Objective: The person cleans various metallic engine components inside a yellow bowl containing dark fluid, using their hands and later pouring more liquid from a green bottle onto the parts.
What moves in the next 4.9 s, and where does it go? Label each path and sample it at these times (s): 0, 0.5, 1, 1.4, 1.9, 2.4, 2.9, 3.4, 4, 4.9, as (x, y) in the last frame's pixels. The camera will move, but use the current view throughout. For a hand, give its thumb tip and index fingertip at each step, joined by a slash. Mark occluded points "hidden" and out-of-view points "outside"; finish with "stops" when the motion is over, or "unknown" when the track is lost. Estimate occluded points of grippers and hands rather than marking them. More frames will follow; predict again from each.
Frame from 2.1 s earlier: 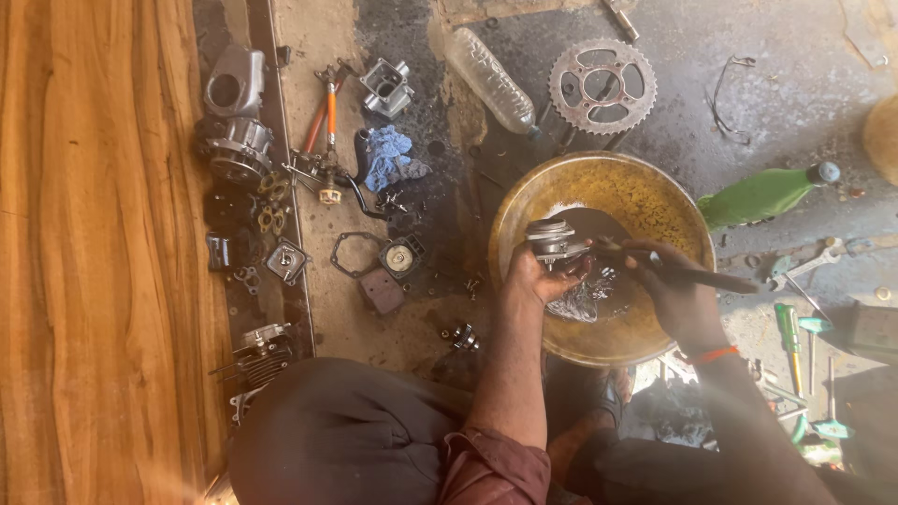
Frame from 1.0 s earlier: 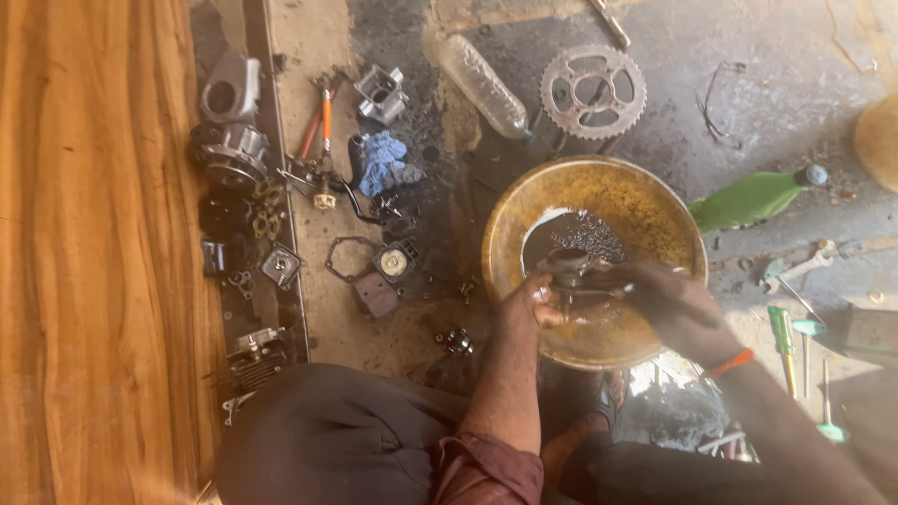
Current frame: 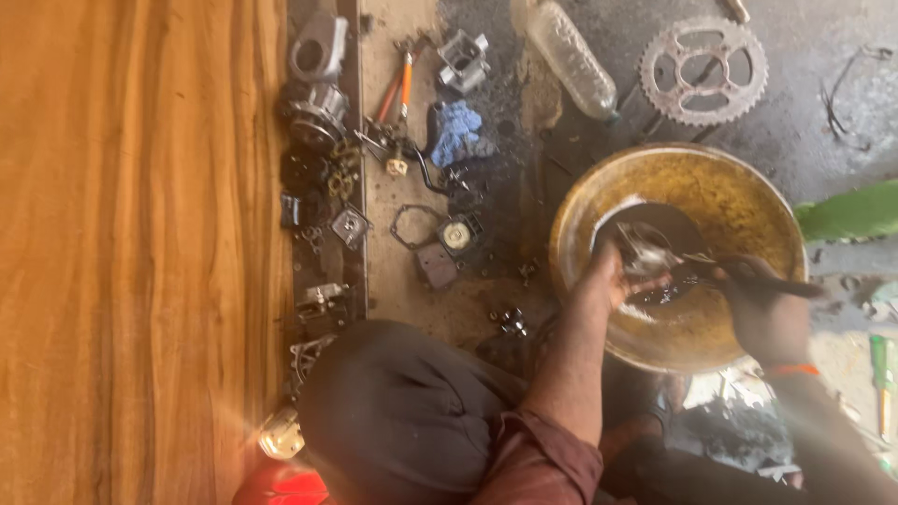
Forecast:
silver metal engine housing: (643, 251) (636, 239) (638, 259) (646, 260) (656, 261) (654, 250) (677, 266) (638, 257) stops
dark-handled paintbrush: (744, 278) (764, 285) (699, 279) (694, 286) (700, 290) (744, 284) (775, 256) (713, 278) (685, 263) (677, 278)
left hand: (621, 225)/(647, 236) (596, 224)/(611, 231) (638, 246)/(609, 236) (614, 241)/(634, 239) (625, 244)/(658, 251) (625, 227)/(629, 224) (651, 226)/(677, 250) (623, 233)/(629, 232) (639, 242)/(633, 226) (640, 233)/(633, 215)
right hand: (728, 281)/(721, 273) (698, 276)/(698, 256) (692, 295)/(677, 278) (686, 304)/(670, 288) (682, 292)/(676, 274) (712, 283)/(712, 272) (727, 249)/(721, 235) (681, 284)/(676, 268) (670, 272)/(663, 260) (679, 290)/(651, 260)

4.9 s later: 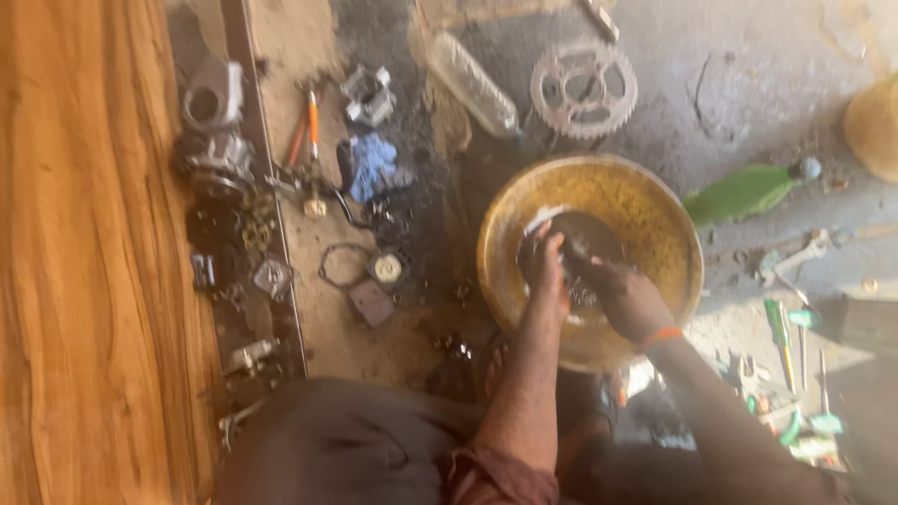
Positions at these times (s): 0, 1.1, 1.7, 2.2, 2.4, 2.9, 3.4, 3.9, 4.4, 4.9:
silver metal engine housing: (565, 257) (550, 239) (600, 253) (596, 251) (605, 254) (608, 248) (620, 255) (610, 255) (612, 248) (622, 258)
dark-handled paintbrush: (596, 276) (575, 327) stops
pink and blue toothbrush: hidden (629, 272) (621, 291) (616, 292) (619, 293) (631, 304) (630, 310) (628, 309) (626, 304) (629, 300)
left hand: (558, 234)/(549, 216) (511, 216)/(515, 220) (550, 219)/(580, 229) (545, 220)/(577, 229) (566, 217)/(589, 231) (567, 214)/(591, 227) (582, 216)/(601, 225) (575, 218)/(586, 228) (577, 217)/(587, 227) (589, 225)/(600, 233)
right hand: (601, 286)/(572, 261) (648, 298)/(645, 289) (620, 295)/(624, 289) (619, 301)/(624, 303) (619, 290)/(621, 292) (635, 315)/(637, 312) (629, 316)/(618, 317) (631, 314)/(632, 302) (632, 312)/(619, 323) (635, 311)/(624, 319)

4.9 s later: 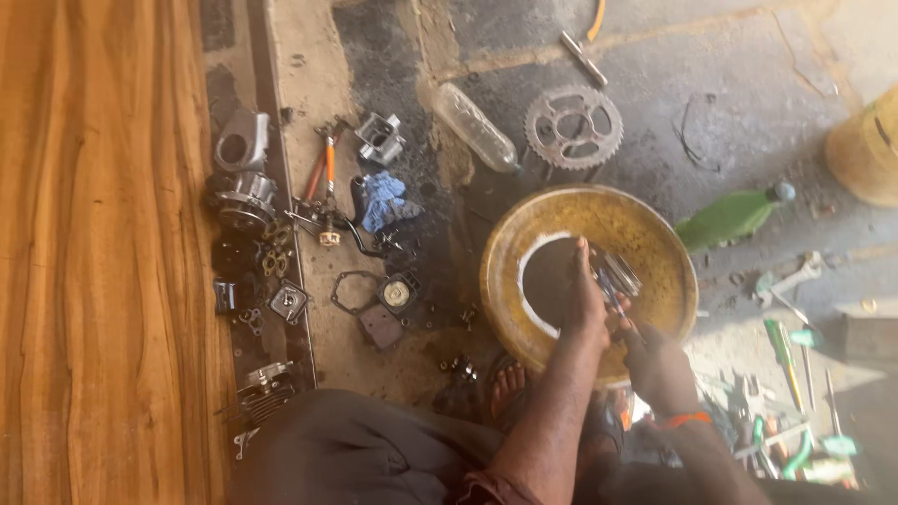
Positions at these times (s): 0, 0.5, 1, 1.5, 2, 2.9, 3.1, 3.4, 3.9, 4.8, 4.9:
silver metal engine housing: (613, 275) (613, 277) (616, 279) (603, 265) (603, 257) (568, 273) (572, 268) (560, 259) (597, 270) (609, 275) (608, 273)
pink and blue toothbrush: (623, 316) (624, 324) (632, 334) (614, 320) (668, 313) (623, 283) (613, 306) (639, 312) (626, 309) (642, 317) (637, 309)
left hand: (578, 244)/(592, 253) (584, 246)/(582, 260) (590, 245)/(587, 254) (573, 230)/(581, 232) (572, 232)/(573, 225) (542, 250)/(566, 251) (544, 247)/(542, 250) (535, 240)/(535, 240) (567, 249)/(560, 247) (578, 251)/(576, 251) (575, 254)/(563, 255)
right hand: (627, 326)/(620, 335) (629, 335)/(622, 343) (632, 338)/(633, 335) (617, 330)/(607, 349) (677, 324)/(655, 334) (625, 296)/(612, 276) (608, 310)/(607, 307) (648, 328)/(639, 334) (627, 321)/(636, 325) (634, 316)/(635, 324) (636, 322)/(646, 326)

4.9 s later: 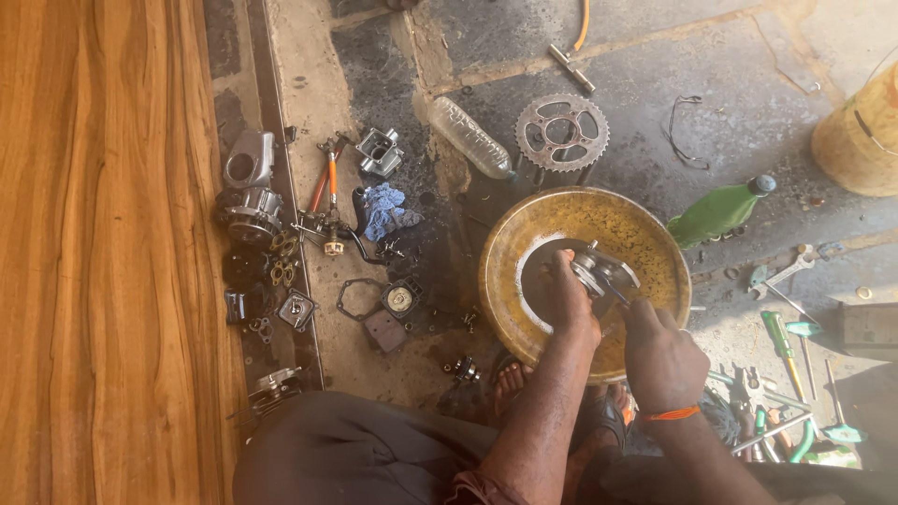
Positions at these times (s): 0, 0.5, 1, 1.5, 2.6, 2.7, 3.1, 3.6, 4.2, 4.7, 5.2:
silver metal engine housing: (600, 272) (603, 275) (585, 259) (602, 264) (608, 267) (600, 264) (602, 265) (587, 268) (598, 283) (596, 285) (568, 266)
pink and blue toothbrush: (630, 306) (631, 311) (635, 303) (627, 297) (631, 301) (619, 306) (630, 298) (596, 317) (615, 322) (624, 330) (633, 309)
left hand: (567, 254)/(558, 257) (568, 253)/(571, 255) (553, 239)/(556, 239) (575, 240)/(557, 249) (582, 247)/(566, 252) (574, 248)/(564, 251) (576, 245)/(567, 252) (543, 240)/(573, 241) (564, 250)/(586, 253) (571, 249)/(601, 253) (546, 237)/(559, 240)
right hand: (629, 318)/(640, 323) (633, 317)/(629, 313) (642, 314)/(634, 323) (626, 300)/(631, 304) (634, 310)/(637, 310) (622, 313)/(619, 318) (633, 306)/(639, 307) (602, 323)/(600, 324) (618, 343)/(606, 339) (630, 331)/(635, 356) (642, 316)/(648, 327)

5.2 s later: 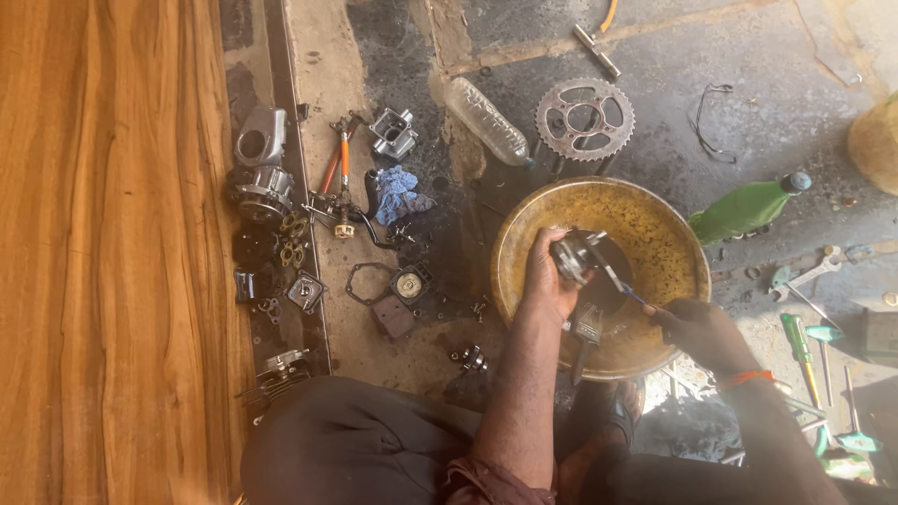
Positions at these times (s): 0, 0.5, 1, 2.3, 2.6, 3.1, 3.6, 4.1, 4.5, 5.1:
silver metal engine housing: (581, 258) (573, 257) (585, 253) (600, 260) (602, 263) (600, 260) (585, 245) (566, 257) (550, 241) (581, 256)
dark-handled paintbrush: (585, 341) (574, 338) (669, 290) (604, 312) (608, 304) (597, 304) (594, 295) (623, 293) (643, 281) (605, 301)
pink and blue toothbrush: (644, 304) (610, 287) stops
left hand: (560, 228)/(572, 231) (515, 227)/(561, 223) (544, 247)/(565, 242) (564, 249)/(578, 240) (569, 253)/(587, 244) (567, 252)/(597, 261) (568, 259)/(579, 249) (531, 248)/(553, 235) (528, 244)/(549, 233) (554, 254)/(574, 243)
right hand: (654, 312)/(658, 324) (590, 340)/(575, 322) (625, 296)/(611, 284) (615, 313)/(594, 287) (603, 304)/(590, 287) (602, 307)/(586, 282) (604, 295)/(589, 277) (624, 301)/(608, 291) (615, 289)/(606, 274) (623, 307)/(594, 288)

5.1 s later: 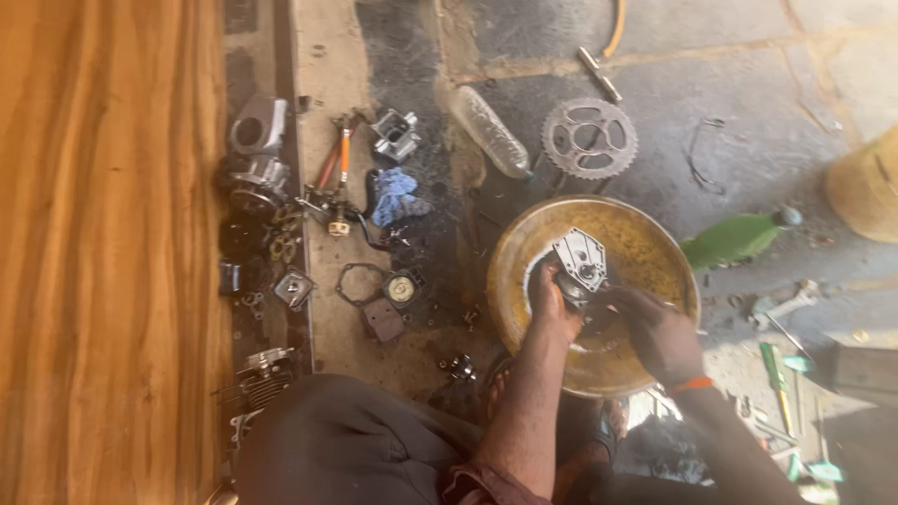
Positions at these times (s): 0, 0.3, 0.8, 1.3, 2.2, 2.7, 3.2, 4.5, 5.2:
silver metal engine housing: (579, 264) (578, 263) (565, 259) (557, 252) (566, 274) (566, 280) (574, 276) (566, 274) (587, 259)
dark-handled paintbrush: (629, 309) (632, 307) (644, 307) (629, 303) (624, 309) (636, 305) (631, 310) (609, 300) (625, 304)
left hand: (554, 260)/(572, 250) (558, 260)/(576, 247) (539, 246)/(569, 240) (520, 247)/(548, 235) (551, 253)/(569, 245) (553, 269)/(583, 265) (546, 263)/(573, 265) (536, 258)/(562, 251) (570, 251)/(565, 253)
right hand: (626, 314)/(600, 295) (620, 304)/(609, 288) (633, 297)/(616, 278) (603, 308)/(593, 298) (615, 308)/(595, 296) (628, 304)/(613, 289) (612, 308)/(600, 289) (603, 303)/(593, 284) (611, 300)/(598, 288)

